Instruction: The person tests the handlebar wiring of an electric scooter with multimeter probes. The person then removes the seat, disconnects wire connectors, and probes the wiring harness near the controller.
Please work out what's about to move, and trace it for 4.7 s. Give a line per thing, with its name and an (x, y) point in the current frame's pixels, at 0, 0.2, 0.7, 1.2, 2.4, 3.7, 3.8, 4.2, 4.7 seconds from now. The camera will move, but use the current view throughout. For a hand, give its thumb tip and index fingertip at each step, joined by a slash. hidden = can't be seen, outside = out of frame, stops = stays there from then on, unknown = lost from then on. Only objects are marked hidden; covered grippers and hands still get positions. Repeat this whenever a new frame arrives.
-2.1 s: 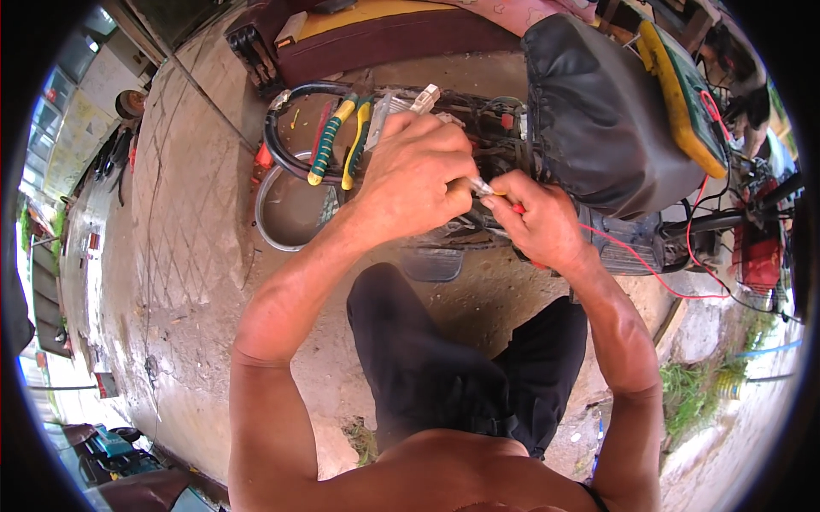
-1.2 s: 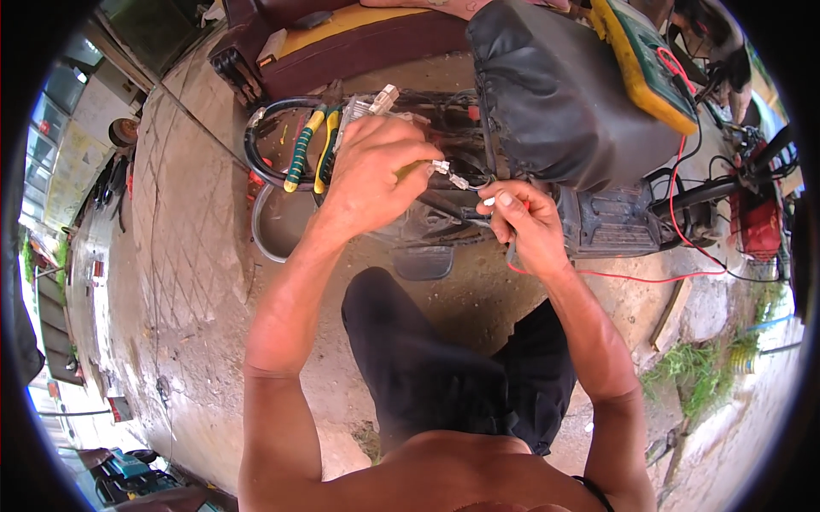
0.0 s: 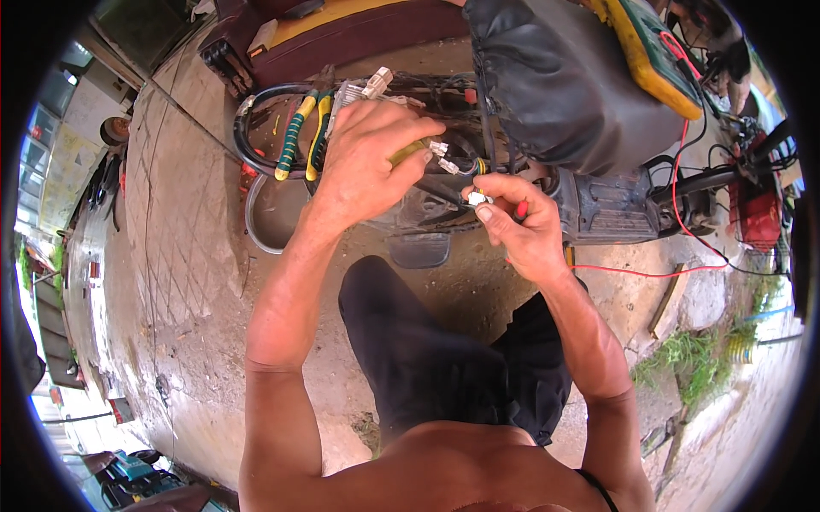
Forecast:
yellow and green multimeter: (653, 54) (653, 54) (653, 54) (653, 54) (653, 54) (639, 34) (646, 31) (660, 17) (670, 19)
red-lead test probe: (520, 211) (522, 208) (513, 205) (634, 247) (720, 87) hidden hidden (721, 78) (725, 81)
white connector with yellow and blue wires: (477, 198) (478, 195) (478, 193) (505, 175) stops
left hand: (418, 152)/(434, 129) (423, 152)/(438, 128) (422, 156)/(434, 134) (414, 155)/(423, 132) (420, 156)/(430, 136) outside outside unknown
right hand: (479, 211)/(476, 182) (481, 207)/(479, 180) (480, 209)/(477, 181) (598, 249)/(592, 236) (691, 68)/(687, 71) (645, 83)/(679, 18) (653, 85)/(686, 26) (687, 50)/(698, 68) (681, 33)/(688, 66)

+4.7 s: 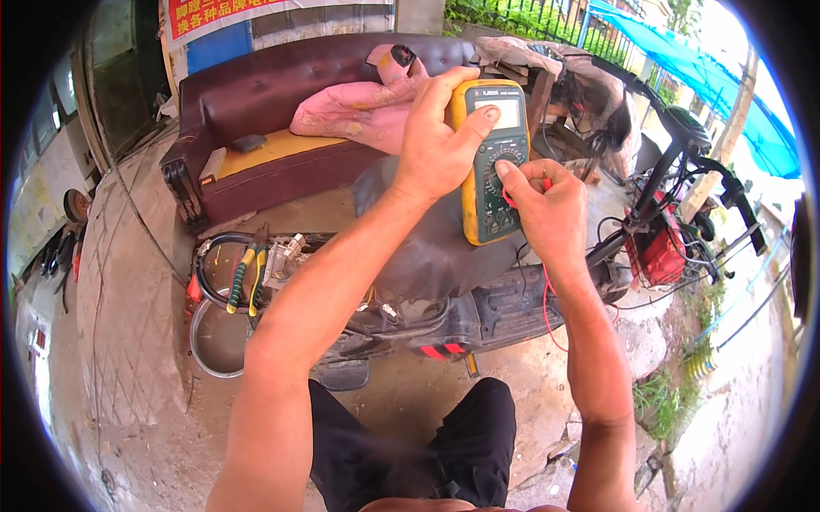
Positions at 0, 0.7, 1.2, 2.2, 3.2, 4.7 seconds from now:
yellow and green multimeter: (493, 160) (492, 164) (489, 163) (477, 192) (474, 189) (484, 183)
red-lead test probe: (547, 186) (537, 182) (530, 174) (626, 351) (740, 314) (457, 427)
gray test probe with black lead: hidden hidden hidden (612, 357) hidden (419, 400)
left hand: (488, 111)/(472, 76) (488, 110)/(472, 85) (485, 108)/(468, 82) (456, 127)/(437, 116) (455, 132)/(445, 128) (412, 413)/(420, 393)
right hand: (502, 167)/(516, 188) (502, 180)/(517, 171) (504, 177)/(513, 165) (621, 327)/(617, 325) (766, 272)/(763, 262) (459, 409)/(434, 415)

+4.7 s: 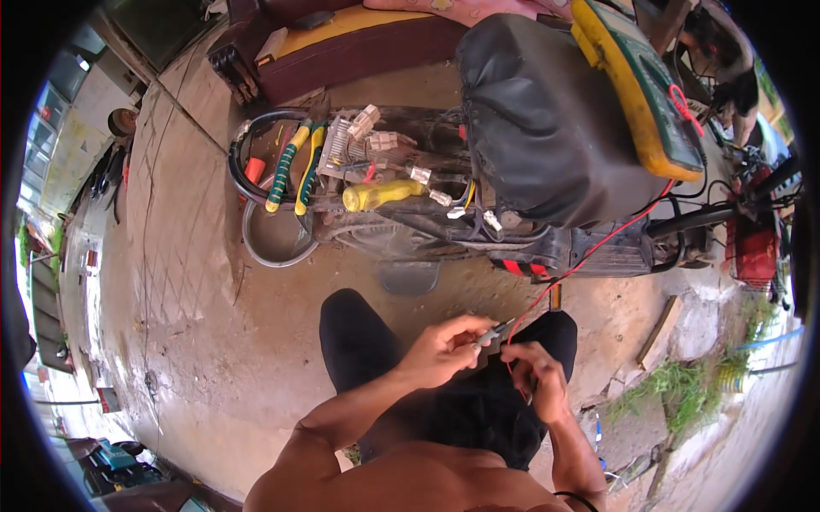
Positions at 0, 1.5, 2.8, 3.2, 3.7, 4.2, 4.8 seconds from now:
red-lead test probe: (527, 380) (485, 355) hidden (518, 236) (492, 250) (496, 255) (495, 262)
gray test probe with black lead: (493, 335) (473, 354) (468, 338) (417, 283) (408, 299) (417, 296) (400, 282)
white connector with yellow and blue wires: (492, 220) (492, 220) (492, 220) (492, 220) (487, 218) (482, 217) (473, 217)
left hand: (482, 350)/(496, 326) (469, 365)/(470, 352) (465, 345)/(469, 329) (412, 299)/(413, 271) (405, 272)/(433, 231) (388, 305)/(439, 220) (440, 264)/(450, 227)
right hand: (536, 361)/(504, 355) (492, 350)/(482, 339) (479, 337)/(475, 323) (468, 236)/(488, 215) (490, 205)/(464, 208) (491, 205)/(461, 208) (475, 215)/(453, 207)

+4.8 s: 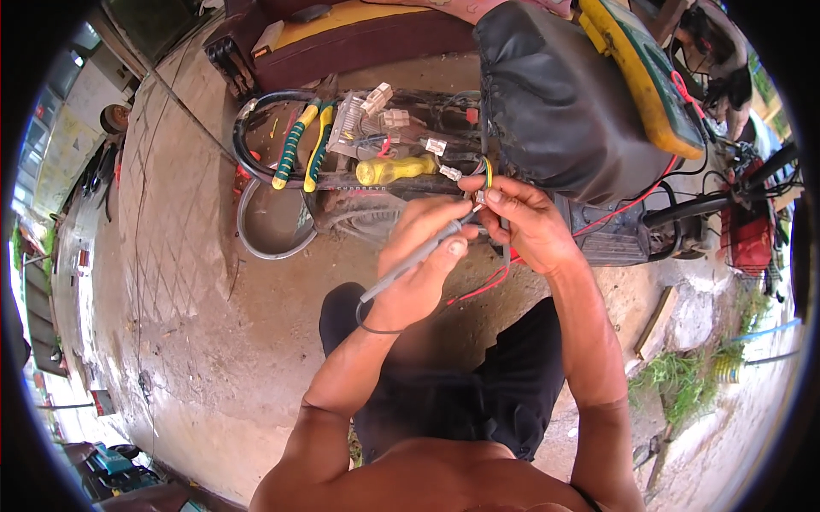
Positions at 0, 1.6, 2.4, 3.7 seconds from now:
red-lead test probe: (506, 241) (503, 250) (508, 215) (507, 224)
gray test probe with black lead: (414, 260) (406, 249) stops
white connector with yellow and blue wires: (483, 197) (472, 199) (469, 206) (468, 215)
left hand: (456, 239)/(463, 204) (455, 219)/(459, 200) stops
right hand: (486, 194)/(463, 187) (474, 199)/(456, 188) (469, 210)/(476, 207) (466, 219)/(473, 215)

